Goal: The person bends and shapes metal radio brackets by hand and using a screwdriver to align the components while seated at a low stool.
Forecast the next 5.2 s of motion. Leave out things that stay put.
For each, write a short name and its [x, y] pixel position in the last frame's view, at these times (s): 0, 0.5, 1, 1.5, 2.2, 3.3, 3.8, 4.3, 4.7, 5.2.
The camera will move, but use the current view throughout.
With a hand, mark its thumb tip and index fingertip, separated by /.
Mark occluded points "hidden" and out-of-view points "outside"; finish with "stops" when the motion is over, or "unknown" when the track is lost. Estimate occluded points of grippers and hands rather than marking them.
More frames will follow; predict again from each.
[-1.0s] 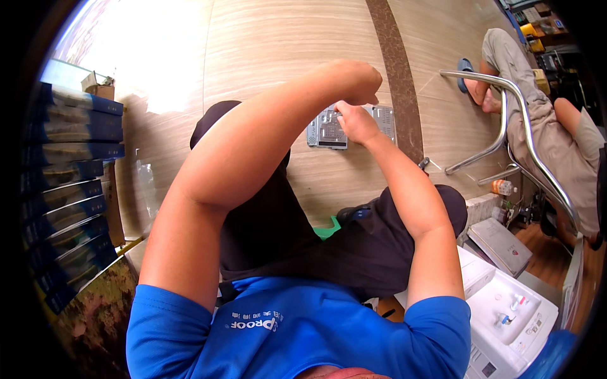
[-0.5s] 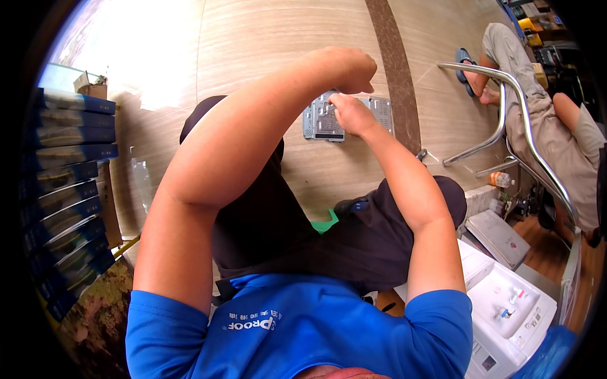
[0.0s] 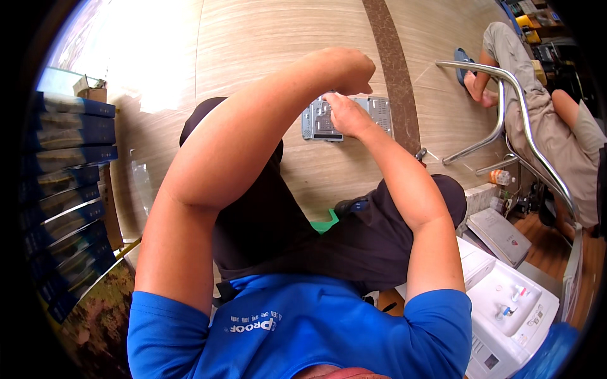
right hand: [332, 108]/[327, 97] [334, 107]/[328, 95] [335, 108]/[330, 97] [334, 108]/[331, 95] [337, 109]/[331, 95] [340, 107]/[339, 105] [341, 109]/[340, 109] [344, 110]/[341, 109] [342, 111]/[341, 113] [340, 115]/[344, 114]

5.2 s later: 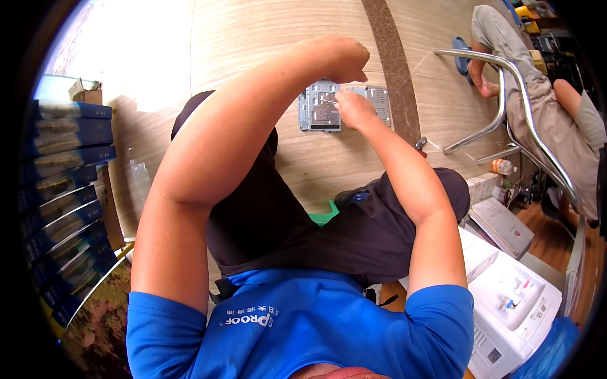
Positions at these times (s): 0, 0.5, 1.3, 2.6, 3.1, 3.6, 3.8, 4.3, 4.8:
small green-handled screwdriver: [333, 102] [332, 102] hidden [322, 94] [326, 100] [331, 107] [331, 107] [331, 107] hidden
left hand: [362, 80]/[352, 67] [362, 77]/[348, 68] [363, 80]/[353, 66] [356, 78]/[348, 63] [351, 71]/[343, 56] [316, 101]/[320, 79] [320, 100]/[333, 76] [314, 89]/[312, 75] [161, 99]/[163, 104]
right hand: [337, 105]/[341, 104] [339, 102]/[339, 102] [337, 101]/[336, 104] [323, 102]/[328, 99] [329, 104]/[335, 96] [404, 94]/[408, 83] [426, 108]/[431, 95] [382, 112]/[383, 108] [533, 192]/[530, 193]

